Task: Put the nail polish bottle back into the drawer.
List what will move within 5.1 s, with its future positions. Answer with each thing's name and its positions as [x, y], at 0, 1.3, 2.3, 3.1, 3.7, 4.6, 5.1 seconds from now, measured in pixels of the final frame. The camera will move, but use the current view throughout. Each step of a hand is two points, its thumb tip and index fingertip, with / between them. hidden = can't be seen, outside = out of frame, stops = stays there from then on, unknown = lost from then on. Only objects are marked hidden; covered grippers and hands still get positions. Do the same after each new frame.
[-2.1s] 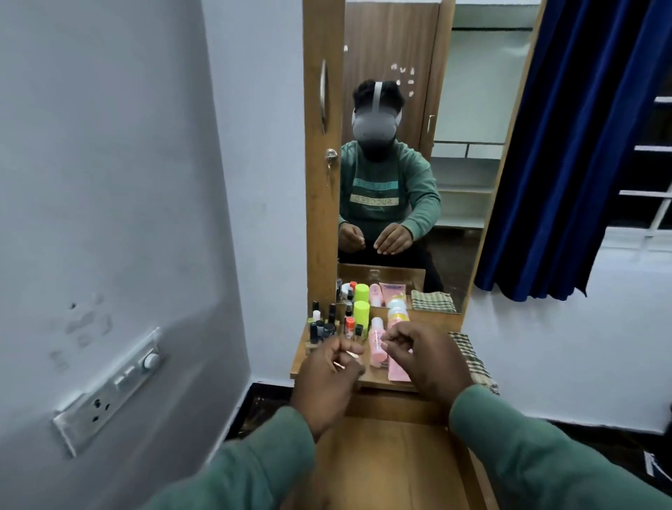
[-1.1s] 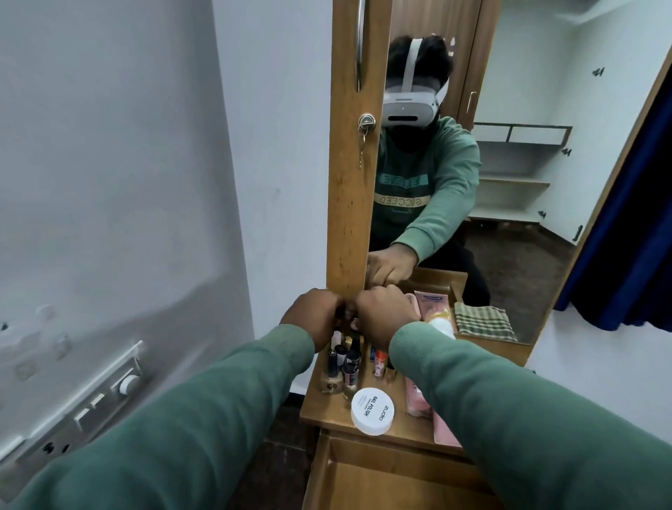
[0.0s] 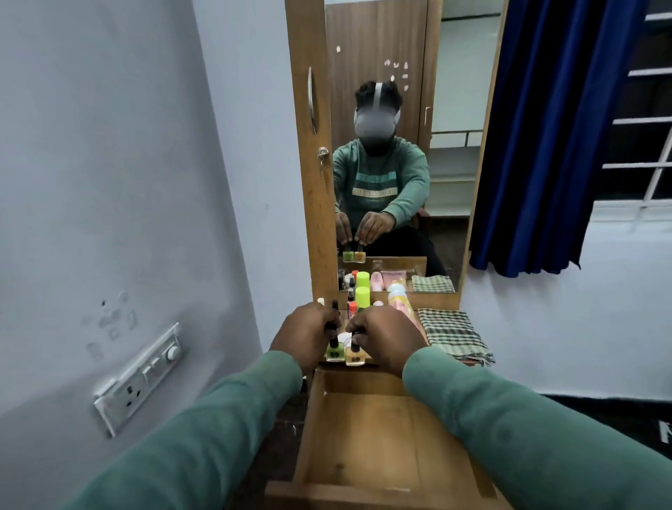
green nail polish bottle: [334, 348] [333, 391] [329, 380] stops
yellow nail polish bottle: [355, 354] [344, 392] stops
dark nail polish with white cap: [321, 305] [321, 305] [321, 305] [319, 303] [318, 273] [334, 394] [329, 396]
pale nail polish with black cap: [334, 303] [334, 303] [334, 303] [333, 288] [331, 273] [347, 401] [347, 406]
left hand: [329, 328]/[339, 325] [321, 378]/[336, 368] [314, 285]/[315, 286] [315, 298]/[321, 299] [311, 258]/[320, 255] [326, 382]/[339, 382] [326, 386]/[338, 377]
right hand: [359, 334]/[348, 334] [347, 376]/[343, 377] [346, 291]/[343, 292] [335, 294]/[336, 297] [334, 262]/[328, 259] [350, 389]/[341, 386] [354, 399]/[351, 388]

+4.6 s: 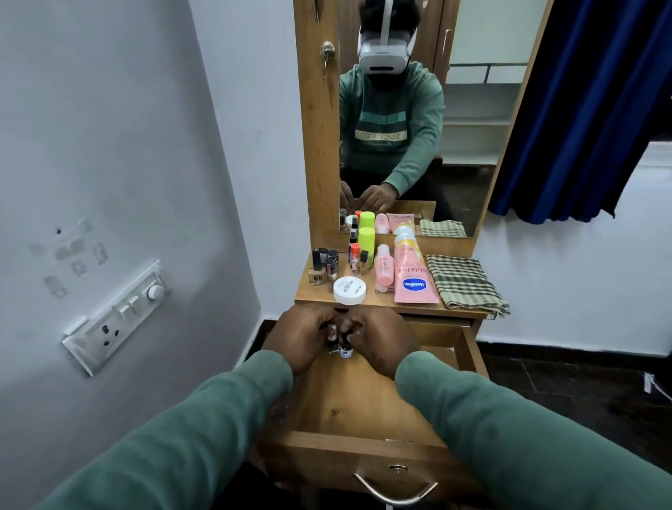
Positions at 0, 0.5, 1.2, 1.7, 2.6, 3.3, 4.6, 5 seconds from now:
beige square nail polish bottle: [316, 270] [316, 270] [316, 270] [316, 270] [318, 271] [317, 266] [327, 356] [327, 355]
slim nail polish with patterned cap: [333, 267] [333, 267] [333, 267] [333, 267] [332, 264] [332, 256] [344, 355] [342, 354]
left hand: [324, 328]/[338, 329] [323, 332]/[337, 324] [318, 335]/[336, 323] [319, 335]/[333, 331] [313, 257]/[321, 245] [310, 249]/[319, 241] [320, 347]/[326, 315] [321, 347]/[325, 320]
right hand: [349, 337]/[340, 333] [352, 346]/[350, 335] [345, 341]/[343, 332] [353, 339]/[348, 337] [332, 265]/[333, 255] [330, 254]/[328, 245] [342, 361]/[350, 340] [340, 361]/[347, 339]

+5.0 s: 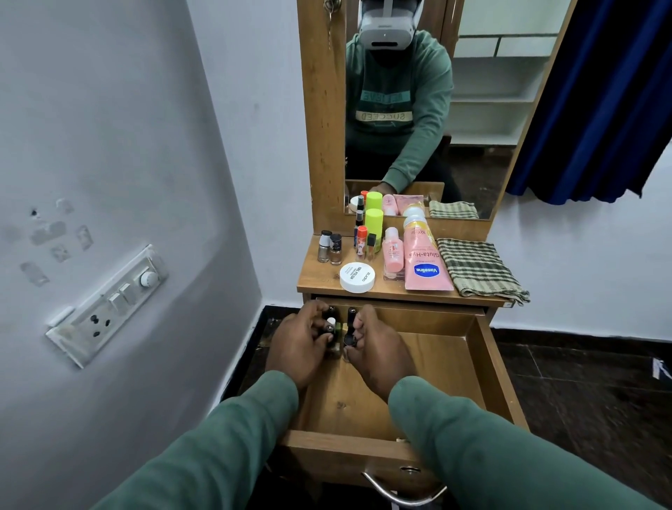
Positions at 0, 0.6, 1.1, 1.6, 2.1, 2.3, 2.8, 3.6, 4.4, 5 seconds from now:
gray nail polish with dark cap: [324, 247] [324, 247] [324, 247] [326, 245] [317, 243] [327, 302] [328, 351] stops
brown nail polish with dark cap: [336, 249] [336, 249] [336, 249] [338, 245] [331, 242] [342, 302] [350, 354] [346, 357] stops
left hand: [326, 337]/[330, 308] [329, 344]/[328, 321] [320, 254]/[320, 241] [324, 241]/[332, 217] [319, 248]/[317, 210] [329, 309]/[335, 270] [344, 356]/[327, 340] [338, 356]/[322, 339] [329, 364]/[323, 343] [333, 362]/[323, 342]
right hand: [346, 351]/[354, 329] [346, 354]/[354, 333] [353, 257]/[353, 242] [341, 247]/[337, 231] [321, 248]/[329, 227] [334, 309]/[336, 292] [344, 363]/[344, 345] [343, 366]/[344, 351] [347, 370]/[350, 348] [348, 373]/[354, 352]

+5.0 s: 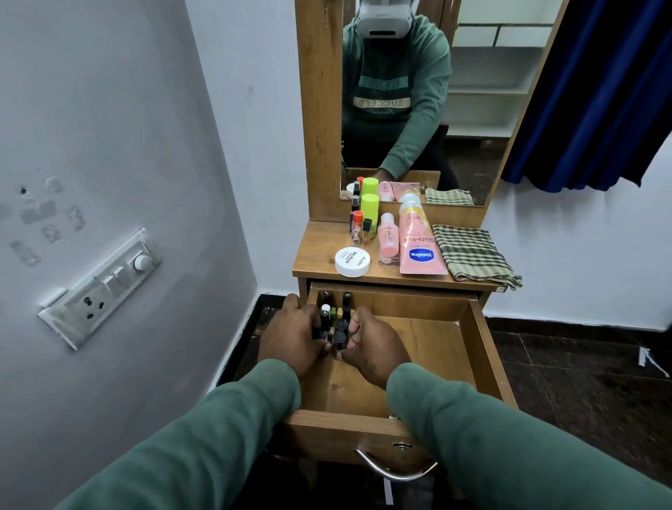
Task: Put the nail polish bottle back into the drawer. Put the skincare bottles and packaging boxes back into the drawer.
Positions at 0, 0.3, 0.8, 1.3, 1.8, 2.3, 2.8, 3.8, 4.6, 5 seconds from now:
round white jar: [353, 261] [353, 261] [353, 261] [353, 261] [353, 260] [344, 277] [334, 365] [328, 402] [323, 400] [323, 400]
left hand: [328, 345]/[318, 325] [327, 346]/[318, 326] [328, 343]/[314, 332] [350, 325]/[337, 316] [356, 282]/[339, 240] [350, 300]/[341, 246] [332, 395]/[341, 329] [318, 385]/[320, 374] [357, 282]/[362, 283] [354, 217]/[354, 200]
right hand: [343, 356]/[349, 335] [344, 357]/[350, 336] [357, 352]/[360, 333] [374, 324]/[376, 318] [359, 273]/[363, 246] [343, 294]/[354, 262] [341, 363]/[350, 349] [328, 394]/[335, 384] [376, 286]/[375, 283] [385, 201]/[385, 192]

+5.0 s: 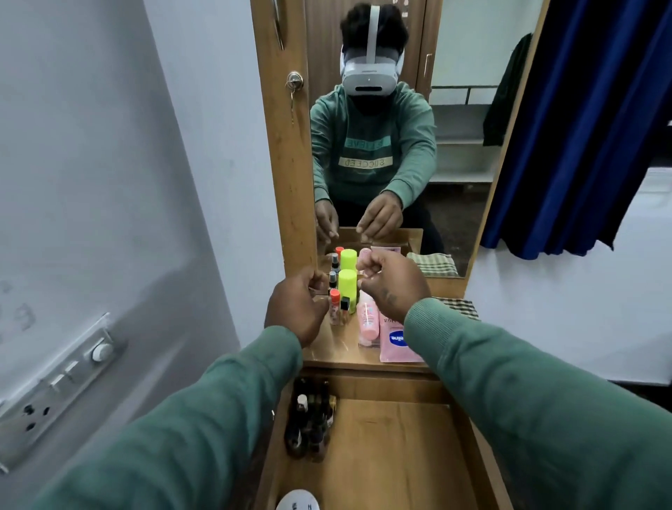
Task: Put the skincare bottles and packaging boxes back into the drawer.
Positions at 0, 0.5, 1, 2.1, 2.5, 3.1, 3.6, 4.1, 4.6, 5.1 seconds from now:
small dark blue bottle: [333, 282] [333, 282] [330, 258] [351, 415] [351, 408] [351, 408] [350, 409] [348, 400] stops
neon green bottle: [348, 287] [347, 287] [347, 248] [364, 415] [363, 408] [363, 406] stops
left hand: [328, 300]/[328, 283] [334, 276]/[340, 266] [327, 235]/[338, 221] [341, 401]/[359, 389] [343, 396]/[358, 382] [348, 394]/[357, 379] [349, 396]/[355, 374] [342, 389]/[349, 372] [328, 325]/[327, 309] [334, 305]/[345, 292]
right hand: [361, 282]/[359, 274] [341, 282]/[341, 269] [346, 243]/[349, 227] [368, 410]/[366, 409] [370, 404]/[368, 406] [364, 405]/[367, 397] [363, 413]/[371, 390] [377, 394]/[380, 388] [362, 312]/[364, 305] [347, 304]/[346, 295]

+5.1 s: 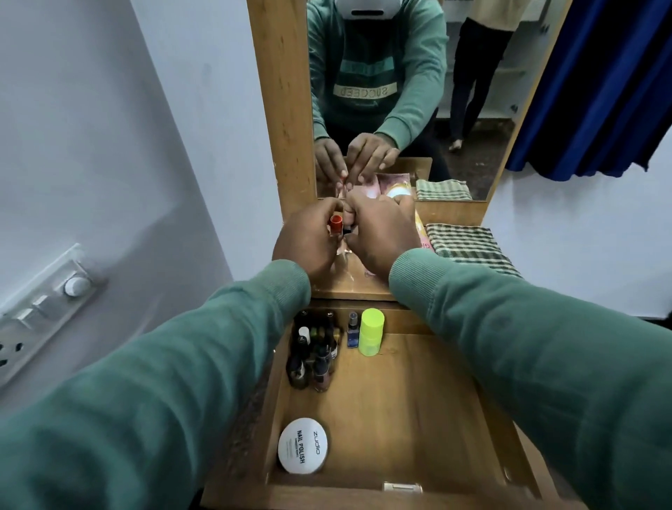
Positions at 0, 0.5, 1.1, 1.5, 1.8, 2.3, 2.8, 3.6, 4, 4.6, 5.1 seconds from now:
lip balm tube with orange end: [337, 228] [332, 260] [363, 325] [354, 343] [358, 346] [360, 348] [359, 345] [359, 349] [361, 360] stops
small clear vial with black cap: [348, 233] [360, 261] [382, 330] [376, 352] [371, 355] stops
left hand: [337, 230]/[350, 214] [330, 266]/[315, 264] [372, 346]/[367, 307] [358, 356]/[356, 336] [361, 347]/[355, 331] [366, 348]/[359, 333] [365, 346]/[354, 331] [369, 358]/[348, 341] [376, 349]/[366, 341] [377, 268]/[373, 248] [399, 253]/[384, 251]
right hand: [352, 230]/[352, 217] [358, 259]/[359, 233] [388, 330]/[388, 307] [372, 356]/[375, 328] [369, 358]/[372, 335] [368, 359]/[373, 336] [368, 361]/[371, 335] [381, 360]/[385, 342] [388, 355]/[392, 338] [403, 268]/[402, 242] [427, 248]/[435, 229]

